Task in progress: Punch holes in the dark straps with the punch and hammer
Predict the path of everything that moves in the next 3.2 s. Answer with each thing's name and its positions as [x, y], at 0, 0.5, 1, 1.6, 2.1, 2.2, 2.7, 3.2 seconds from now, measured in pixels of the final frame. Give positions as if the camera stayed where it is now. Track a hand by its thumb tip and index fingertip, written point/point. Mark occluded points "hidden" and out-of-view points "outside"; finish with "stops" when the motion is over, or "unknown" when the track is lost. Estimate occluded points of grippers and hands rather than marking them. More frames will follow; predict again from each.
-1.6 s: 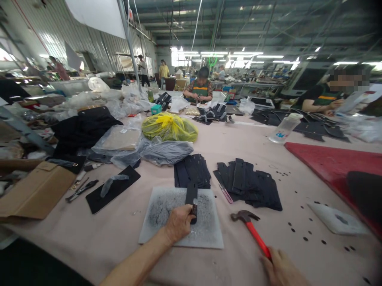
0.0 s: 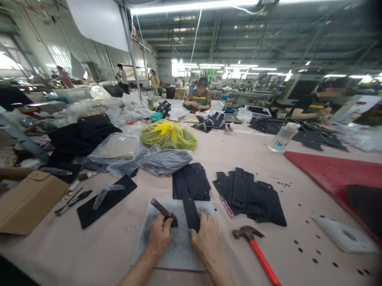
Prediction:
metal hole punch: [165, 212] [163, 211] [163, 210] [163, 209] [164, 209] [163, 209] [175, 207] [187, 214]
dark strap: [192, 214] [240, 190] stops
dark strap: hidden hidden [194, 176] [199, 184] [197, 253] [198, 253] [191, 248] [196, 255]
left hand: [169, 218]/[172, 220] [168, 217]/[171, 219] [169, 216]/[172, 218] [168, 215]/[171, 218] [169, 216]/[171, 217] [169, 216]/[171, 217] [181, 215]/[184, 216] [192, 218]/[195, 218]
right hand: [198, 230]/[201, 216] [237, 202]/[239, 205] [192, 187]/[196, 182] [205, 188]/[206, 188] [204, 254]/[202, 240] [203, 250]/[202, 234] [188, 258]/[195, 230] [202, 267]/[199, 231]

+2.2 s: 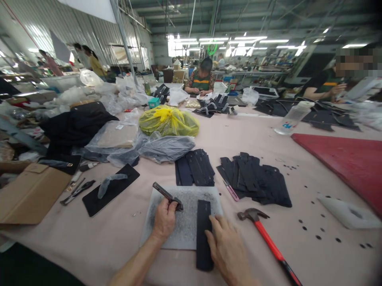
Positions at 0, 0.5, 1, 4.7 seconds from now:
metal hole punch: [168, 195] [179, 193] [192, 200] [196, 195]
dark strap: [204, 234] [197, 230] [203, 236] [198, 220]
left hand: [174, 201]/[176, 202] [186, 200]/[189, 201] [197, 203]/[201, 202] [196, 203]/[200, 203]
right hand: [210, 231]/[207, 217] [195, 239]/[200, 214] [209, 246]/[205, 215] [207, 233]/[201, 219]

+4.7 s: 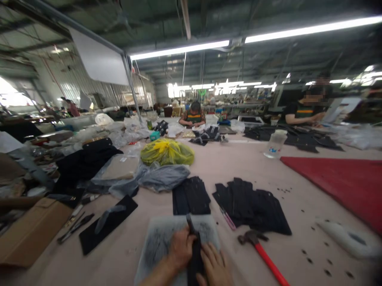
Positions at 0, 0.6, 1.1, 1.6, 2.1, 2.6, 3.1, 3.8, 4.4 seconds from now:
metal hole punch: [192, 226] [174, 231] [172, 231] [182, 239] [185, 242] [185, 244] [185, 243] [186, 244] [194, 246]
dark strap: [195, 258] [195, 276] [191, 239] [193, 235] [196, 235] stops
left hand: [192, 236]/[196, 236] [180, 239]/[184, 240] [178, 238]/[182, 237] [188, 248]/[194, 247] [191, 249]/[196, 247] [192, 249]/[197, 247] stops
right hand: [204, 274]/[197, 256] outside/[196, 257] [191, 270]/[191, 236] [202, 263]/[197, 240] [205, 264]/[199, 239] stops

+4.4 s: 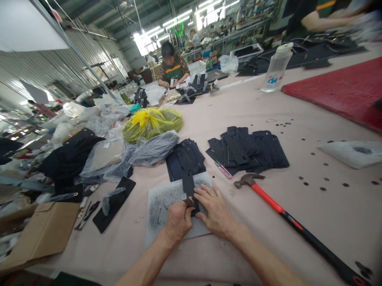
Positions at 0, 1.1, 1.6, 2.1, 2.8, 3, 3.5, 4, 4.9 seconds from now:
metal hole punch: [189, 203] [192, 205] [192, 204] [191, 205] [188, 203] [169, 193] [174, 202] stops
red and black claw hammer: [279, 208] [253, 185] hidden hidden [269, 212] stops
left hand: [189, 207]/[194, 203] [188, 210]/[190, 212] [188, 210]/[190, 212] [188, 210]/[190, 212] [187, 207]/[194, 205] [178, 199]/[182, 199] [177, 207]/[183, 204] stops
right hand: [201, 213]/[193, 196] [239, 216]/[249, 219] unknown

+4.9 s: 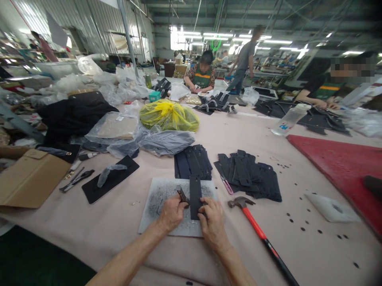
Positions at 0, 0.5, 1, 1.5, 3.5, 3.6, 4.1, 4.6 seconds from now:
metal hole punch: [183, 196] [196, 195] [191, 190] [176, 191] outside outside outside outside
pink-handled snips: [226, 184] [226, 184] [226, 184] [226, 184] [178, 209] [144, 248] outside outside
left hand: [185, 202]/[189, 202] [197, 201]/[202, 202] [197, 198]/[200, 198] [185, 198]/[186, 199] outside/[79, 283] outside outside outside
right hand: [204, 215]/[200, 214] [213, 210]/[209, 212] unknown

